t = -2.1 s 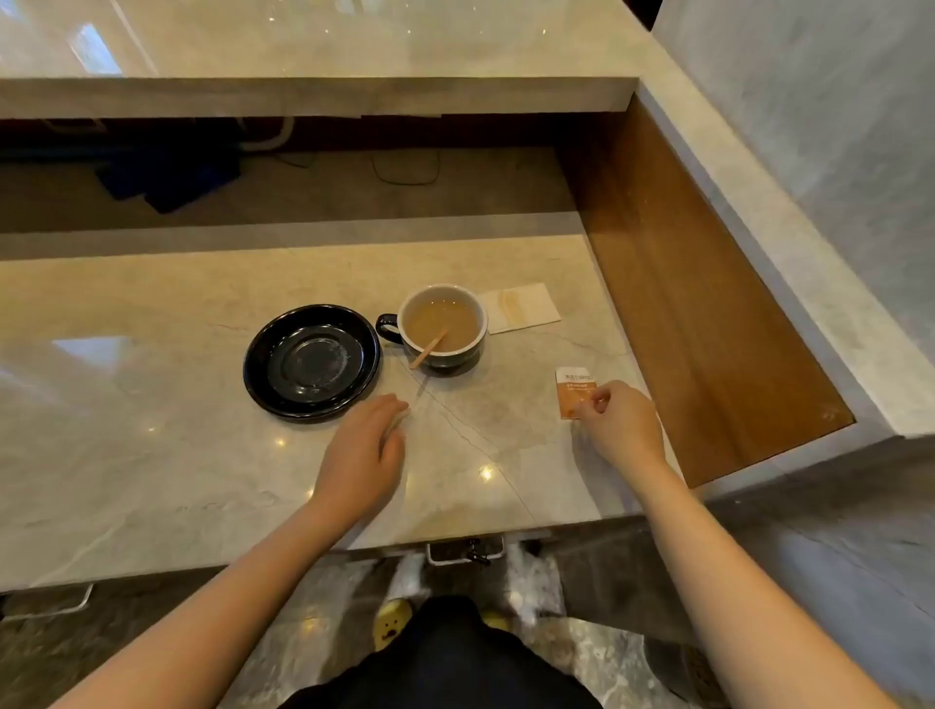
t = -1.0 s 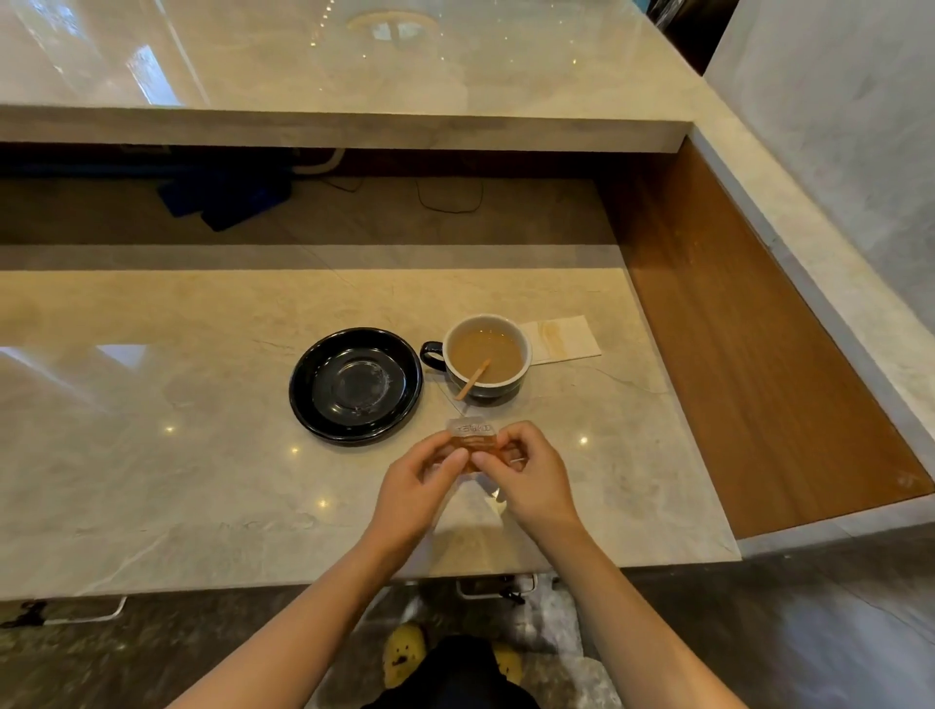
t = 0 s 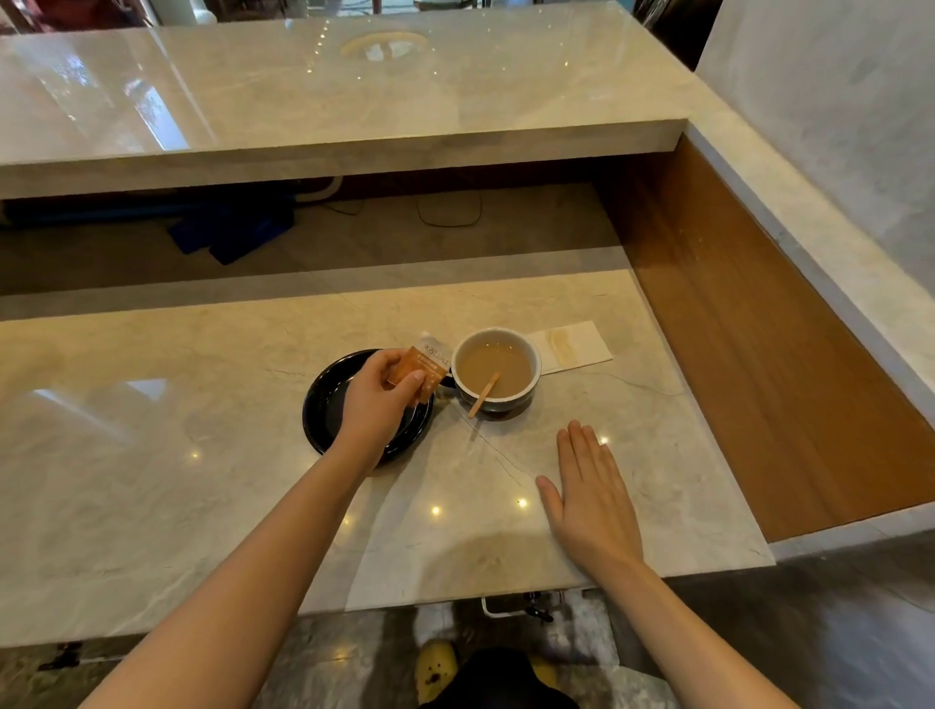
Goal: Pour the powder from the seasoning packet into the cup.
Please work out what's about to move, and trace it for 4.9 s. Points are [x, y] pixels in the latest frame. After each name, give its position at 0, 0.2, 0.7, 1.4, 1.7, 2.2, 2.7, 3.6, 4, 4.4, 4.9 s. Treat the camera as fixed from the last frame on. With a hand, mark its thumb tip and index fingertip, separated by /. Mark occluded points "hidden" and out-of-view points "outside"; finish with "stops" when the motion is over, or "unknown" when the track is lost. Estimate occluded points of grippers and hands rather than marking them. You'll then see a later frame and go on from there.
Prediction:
orange and white packet: [421, 365] [433, 363] [447, 364] [453, 361] [452, 358] [457, 360] [455, 362] [413, 375] [399, 404] [399, 466] [422, 527]
left hand: [418, 367]/[412, 348] [428, 367]/[424, 348] [442, 365]/[440, 344] [442, 364]/[443, 344] [439, 365]/[445, 343] [444, 365]/[450, 345] [441, 366]/[445, 343] [410, 383]/[417, 366] [391, 384]/[408, 384] [388, 448]/[391, 433] [412, 494]/[416, 487]

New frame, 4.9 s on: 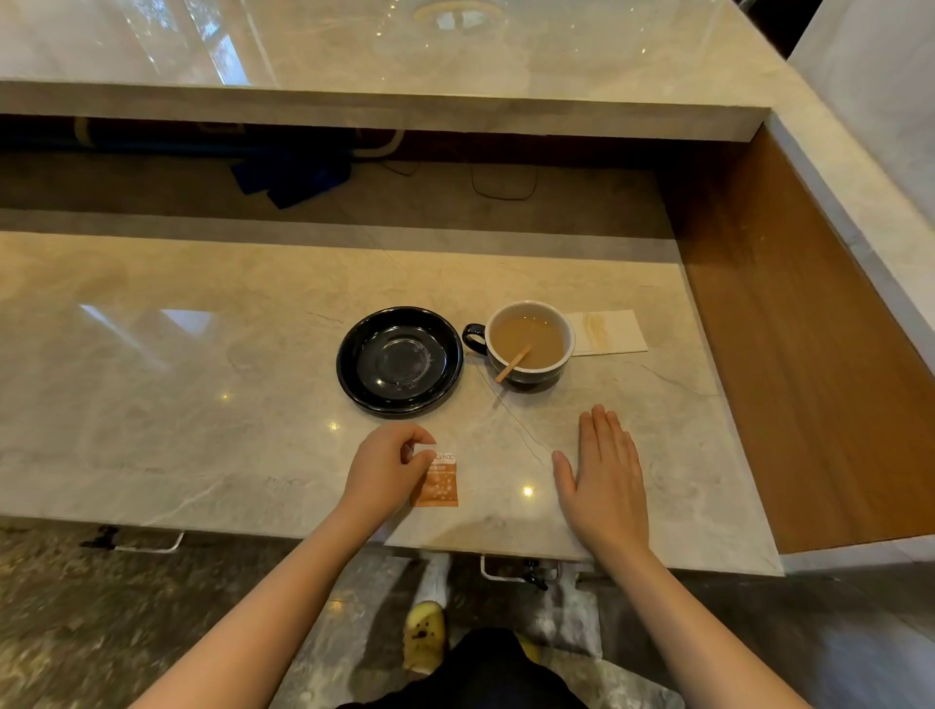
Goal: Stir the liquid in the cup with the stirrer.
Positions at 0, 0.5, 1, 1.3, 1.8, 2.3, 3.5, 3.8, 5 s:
wooden stirrer: [514, 364] [514, 364] [514, 364] [505, 373] [548, 322] [548, 340] [568, 319] [553, 346] [539, 316]
left hand: [431, 447]/[435, 441] [451, 429]/[458, 411] [536, 480]/[516, 440] [539, 477]/[518, 432] [540, 471]/[522, 423] stops
right hand: [559, 450]/[588, 409] [562, 450]/[587, 409] [576, 401]/[580, 374] [507, 386]/[494, 353] [554, 314]/[544, 314] [553, 322]/[544, 330] [586, 292]/[574, 300] [562, 324]/[551, 332] [554, 287]/[541, 297]

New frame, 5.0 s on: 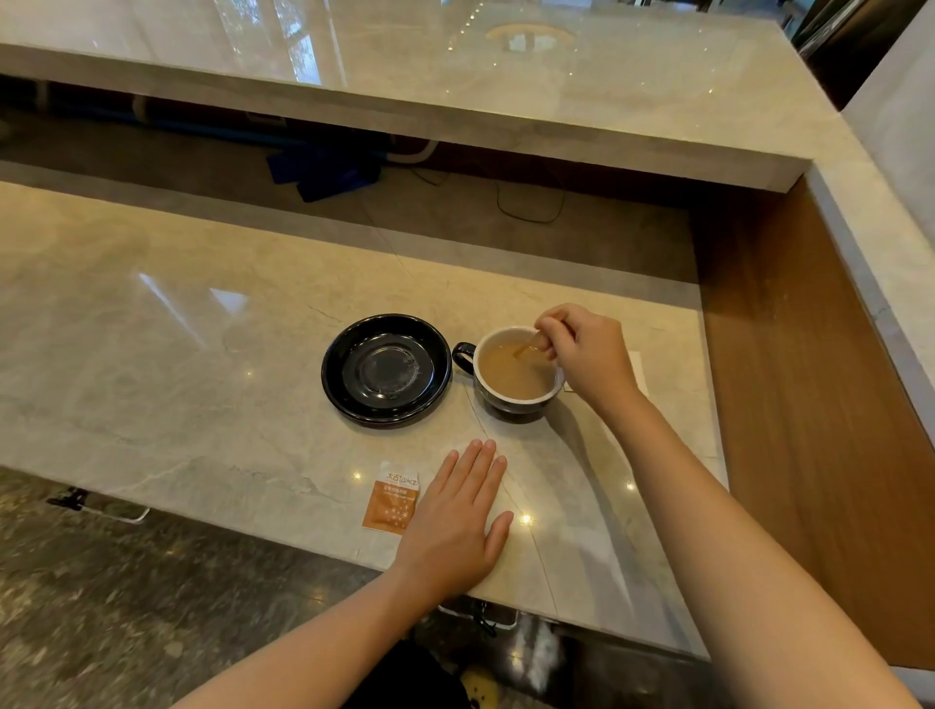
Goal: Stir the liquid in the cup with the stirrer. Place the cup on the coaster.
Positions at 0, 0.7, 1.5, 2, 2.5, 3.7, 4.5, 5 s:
wooden stirrer: [530, 345] [541, 380] [575, 344] [619, 344] [627, 395] [608, 412] stops
left hand: [510, 508]/[500, 453] [509, 509]/[501, 454] [512, 507]/[503, 446] [510, 506]/[504, 446] [510, 507]/[502, 450] [500, 490]/[503, 446] [473, 356]/[480, 349] [474, 356]/[466, 364]
right hand: [549, 317]/[535, 325] [560, 367]/[546, 368] [590, 345]/[581, 335] [648, 341]/[632, 333] [630, 405]/[627, 388] [515, 461]/[544, 415] stops

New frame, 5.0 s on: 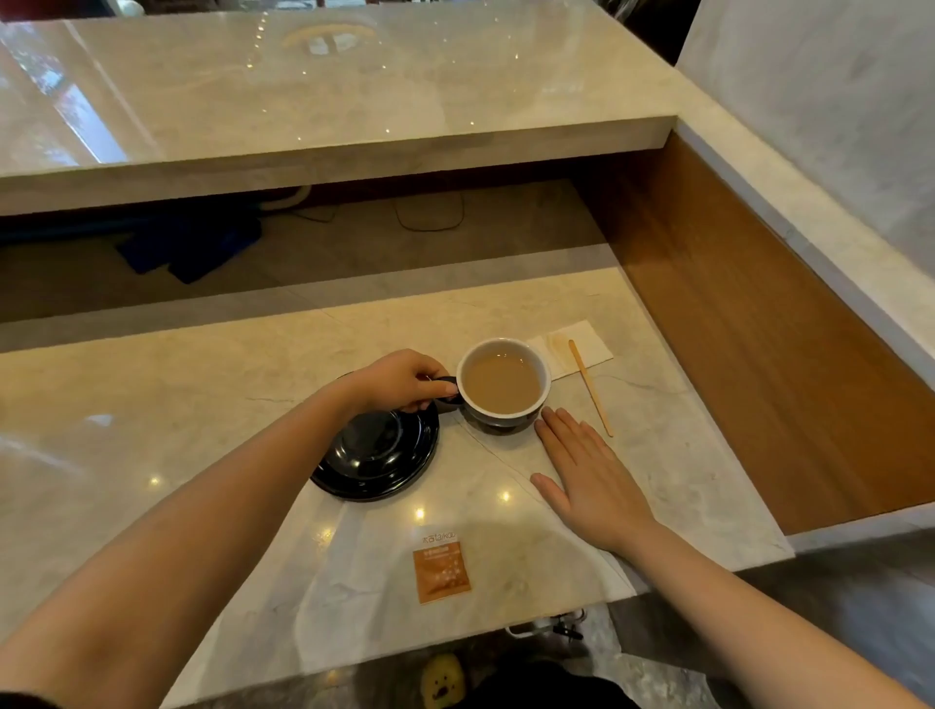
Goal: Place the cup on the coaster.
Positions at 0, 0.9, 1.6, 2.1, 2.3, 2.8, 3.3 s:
black cup with white rim: [503, 383] [484, 388] [376, 397] [357, 410] [363, 414] stops
left hand: [455, 386]/[448, 396] [431, 389]/[428, 408] [327, 411]/[326, 430] [308, 426]/[307, 439] [307, 429]/[304, 447] [312, 430]/[313, 452] [313, 438]/[321, 438]
right hand: [533, 472]/[540, 414] [533, 473]/[541, 416] [534, 455]/[539, 422] [434, 420]/[421, 432] stops

